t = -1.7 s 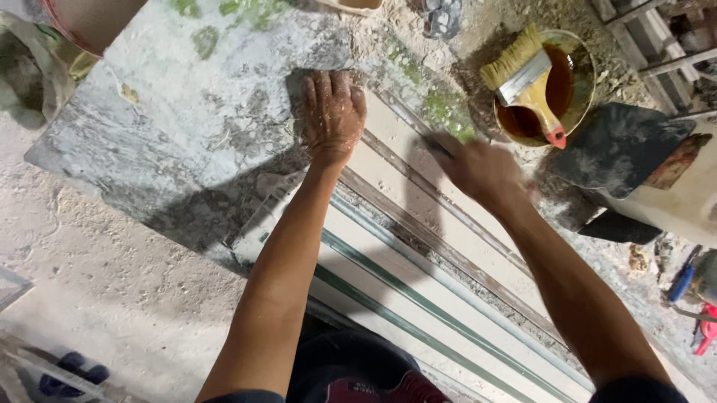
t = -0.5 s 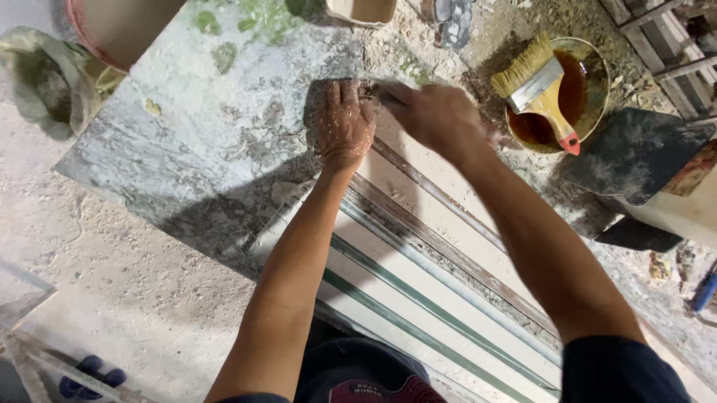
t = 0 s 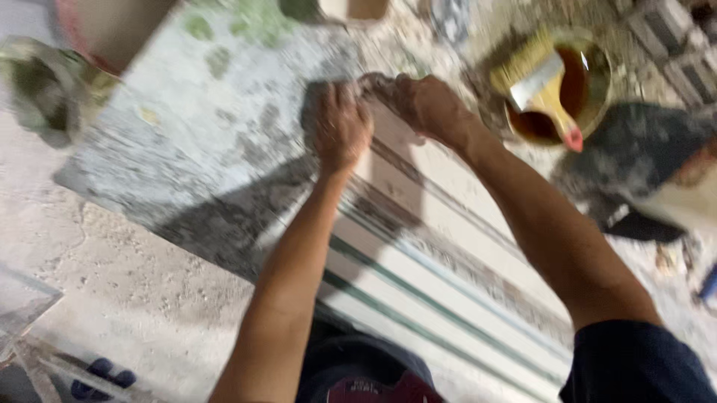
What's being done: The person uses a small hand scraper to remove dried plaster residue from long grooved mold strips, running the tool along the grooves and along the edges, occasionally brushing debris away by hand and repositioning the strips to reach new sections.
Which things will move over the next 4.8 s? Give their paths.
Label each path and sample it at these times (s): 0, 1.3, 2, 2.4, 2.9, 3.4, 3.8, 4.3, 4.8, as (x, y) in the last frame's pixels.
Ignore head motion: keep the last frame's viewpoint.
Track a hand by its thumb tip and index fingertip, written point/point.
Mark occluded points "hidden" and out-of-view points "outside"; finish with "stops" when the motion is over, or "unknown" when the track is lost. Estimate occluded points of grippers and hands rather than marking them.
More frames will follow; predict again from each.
small hand scraper: (384, 90) outside outside outside outside outside outside outside (455, 395)
long brown mold strip with two plaster-filled grooves: (521, 274) (521, 274) (521, 274) (521, 274) (543, 242) (545, 234) (537, 225) stops
left hand: (360, 97)/(352, 79) (330, 131)/(320, 117) (374, 230)/(359, 217) (427, 214)/(417, 197) (423, 210)/(443, 197) (427, 192)/(458, 171) (417, 189)/(445, 174) (410, 245)/(396, 233) (341, 314)/(341, 300)
right hand: (396, 97)/(402, 98) outside outside/(459, 402) outside outside outside outside outside (441, 397)/(456, 393)

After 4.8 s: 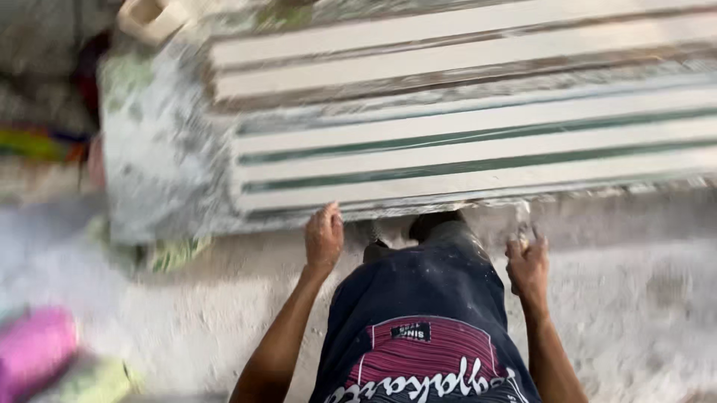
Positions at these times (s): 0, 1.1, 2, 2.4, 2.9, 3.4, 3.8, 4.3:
small hand scraper: (524, 229) (408, 214) (290, 227) (314, 225) (348, 217) (378, 215) (339, 215) (360, 214)
left hand: (338, 216)/(336, 211) (330, 284)/(322, 276) (243, 233)/(232, 221) (235, 239)/(227, 224) (248, 232)/(243, 215) (275, 221)/(272, 204) (303, 219)/(302, 203) (336, 207)/(337, 191)
right hand: (509, 240)/(527, 228) (419, 226)/(410, 208) (295, 243)/(297, 221) (315, 239)/(312, 219) (353, 231)/(353, 204) (379, 224)/(381, 210) (358, 234)/(353, 218) (382, 237)/(380, 227)

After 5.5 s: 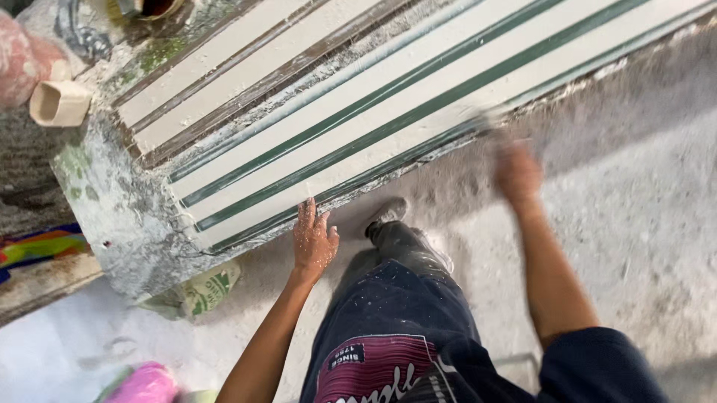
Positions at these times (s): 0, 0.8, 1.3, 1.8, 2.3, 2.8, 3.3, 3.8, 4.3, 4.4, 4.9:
small hand scraper: (497, 130) (427, 151) (493, 125) (557, 94) (682, 37) outside (689, 38) outside (689, 70) (674, 58) (597, 82)
left hand: (334, 228)/(326, 211) (414, 207)/(398, 185) (475, 167)/(451, 139) (499, 150)/(466, 119) (521, 149)/(479, 113) (521, 146)/(472, 116) (515, 148)/(468, 113) (521, 146)/(467, 113) (515, 150)/(464, 116) stops
right hand: (486, 150)/(484, 128) (463, 161)/(444, 133) (531, 135)/(522, 113) (593, 94)/(584, 77) (682, 47)/(675, 35) outside outside/(707, 45) outside (685, 82)/(680, 77) (682, 71)/(677, 67) (627, 93)/(610, 79)

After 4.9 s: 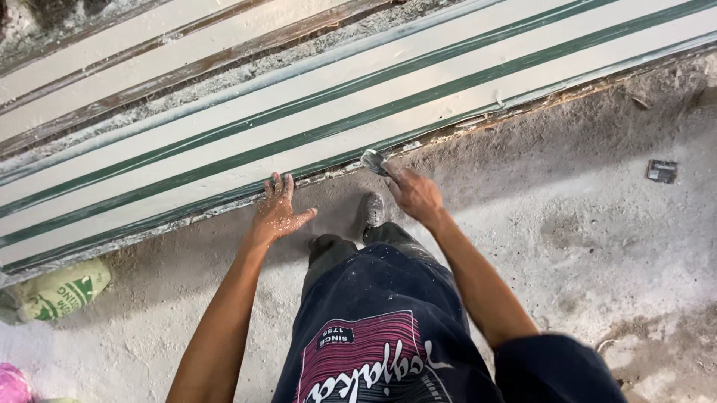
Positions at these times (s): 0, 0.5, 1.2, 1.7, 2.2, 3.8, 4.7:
small hand scraper: (380, 166) (382, 167) (354, 171) (501, 119) (563, 79) (627, 89) outside
left hand: (316, 213)/(286, 175) (318, 213)/(286, 174) (318, 212)/(285, 179) (365, 194)/(342, 167) (422, 199)/(399, 176) (501, 159)/(470, 119) (538, 126)/(518, 97)
right hand: (398, 179)/(392, 164) (395, 181)/(390, 166) (382, 179)/(371, 168) (491, 126)/(489, 106) (552, 101)/(547, 72) (627, 95)/(626, 82) outside/(710, 64)

